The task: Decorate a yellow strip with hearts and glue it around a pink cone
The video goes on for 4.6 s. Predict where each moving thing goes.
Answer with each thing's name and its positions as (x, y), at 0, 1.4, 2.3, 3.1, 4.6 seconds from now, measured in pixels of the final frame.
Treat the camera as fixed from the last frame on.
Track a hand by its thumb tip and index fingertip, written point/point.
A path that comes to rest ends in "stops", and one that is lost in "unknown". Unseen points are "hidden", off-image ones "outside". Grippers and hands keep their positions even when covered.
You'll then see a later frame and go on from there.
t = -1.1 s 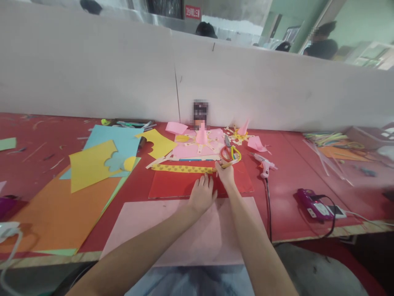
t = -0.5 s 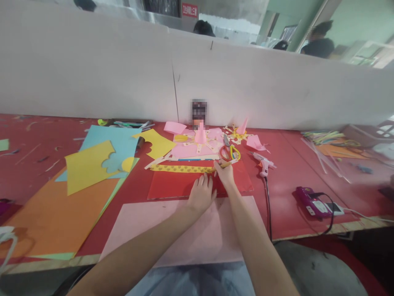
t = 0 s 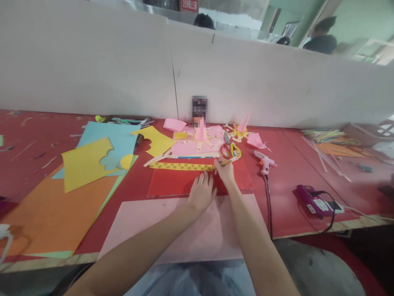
yellow paper strip with hearts: (182, 166) (182, 166) (182, 166) (183, 168) (217, 163)
gold marker pen: (226, 163) (226, 163) (222, 168) (219, 159) hidden
left hand: (214, 188)/(211, 175) (214, 188)/(211, 175) (209, 185)/(211, 176) (153, 165)/(149, 167) (179, 164)/(186, 166)
right hand: (215, 161)/(219, 167) (216, 161)/(220, 167) (213, 164)/(212, 163) (221, 162)/(223, 155) (216, 163)/(213, 165)

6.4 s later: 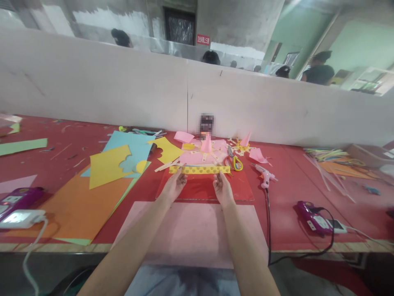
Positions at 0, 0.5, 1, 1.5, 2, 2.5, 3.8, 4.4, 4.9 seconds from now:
yellow paper strip with hearts: (200, 169) (203, 170) (203, 198) (202, 201) (202, 196) (198, 175) (206, 179) (204, 179) (203, 178)
left hand: (181, 169)/(183, 167) (179, 170)/(180, 168) (192, 176)/(193, 183) (202, 190)/(197, 195) (200, 184)/(198, 190) (192, 174)/(193, 177) (203, 186)/(201, 181) (202, 183)/(201, 185) (201, 181)/(199, 184)
right hand: (220, 172)/(220, 172) (226, 171)/(225, 171) (216, 175)/(215, 183) (203, 190)/(209, 194) (210, 178)/(208, 183) (209, 178)/(206, 181) (209, 177)/(210, 182) (206, 180)/(206, 184) (208, 177)/(206, 183)

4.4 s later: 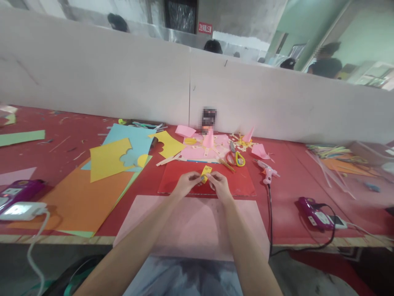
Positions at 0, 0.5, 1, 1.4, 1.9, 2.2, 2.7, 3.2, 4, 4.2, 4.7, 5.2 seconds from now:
yellow paper strip with hearts: (206, 173) (205, 172) (205, 172) (204, 173) (202, 172) (202, 173) (203, 175) (202, 176) (194, 169) stops
left hand: (204, 178)/(202, 180) (203, 176)/(201, 179) (203, 176)/(201, 180) (200, 174)/(200, 176) (200, 173)/(200, 176) (201, 175)/(200, 176) (203, 176)/(200, 179) (203, 176)/(200, 180) (195, 170)/(192, 175) stops
right hand: (208, 174)/(208, 179) (210, 172)/(207, 178) (207, 175)/(206, 178) (206, 175)/(206, 179) (205, 176)/(206, 179) (206, 175)/(207, 178) (207, 176)/(207, 179) (207, 176)/(208, 180) (198, 177)/(202, 169) stops

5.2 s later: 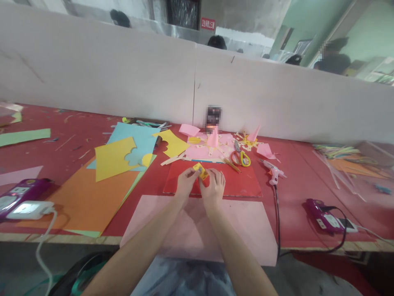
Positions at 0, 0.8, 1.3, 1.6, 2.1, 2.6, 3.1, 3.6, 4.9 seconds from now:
left hand: (201, 170)/(198, 176) (200, 169)/(202, 175) (207, 176)/(207, 176) (198, 169)/(208, 171) (183, 161)/(199, 161) (207, 177)/(208, 176) (205, 174)/(205, 177) (206, 175)/(206, 177) (206, 176)/(203, 172)
right hand: (202, 177)/(206, 170) (210, 174)/(208, 175) (211, 175)/(209, 173) (212, 177)/(211, 178) (208, 179)/(207, 181) (213, 175)/(211, 177) stops

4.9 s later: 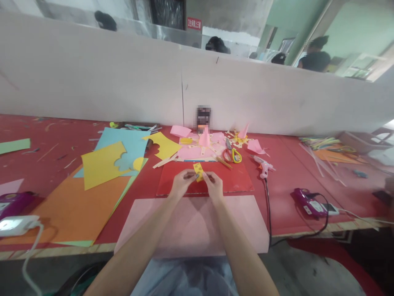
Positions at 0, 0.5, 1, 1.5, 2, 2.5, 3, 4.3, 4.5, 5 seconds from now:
pink hot glue gun: (265, 165) (262, 162) (263, 164) (241, 158) (221, 168) stops
left hand: (198, 176)/(196, 173) (197, 175)/(194, 173) (198, 176)/(197, 170) (200, 177)/(200, 170) (200, 176)/(195, 164) stops
right hand: (205, 173)/(202, 175) (255, 164)/(257, 163) (257, 165)/(270, 166) (239, 164)/(244, 164) (221, 177)/(227, 172) (220, 177)/(226, 173) (220, 176)/(226, 173) (223, 175)/(228, 171) stops

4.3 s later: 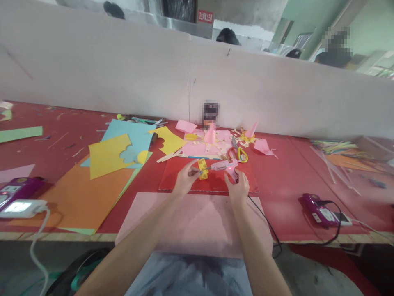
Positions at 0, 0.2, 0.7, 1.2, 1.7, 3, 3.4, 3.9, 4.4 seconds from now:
pink hot glue gun: (227, 166) (227, 166) (227, 166) (231, 166) (249, 170) stops
right hand: (228, 174)/(233, 170) (227, 174)/(233, 171) (228, 174)/(233, 171) (230, 173)/(238, 171) (248, 173)/(255, 173) (210, 175)/(209, 174) stops

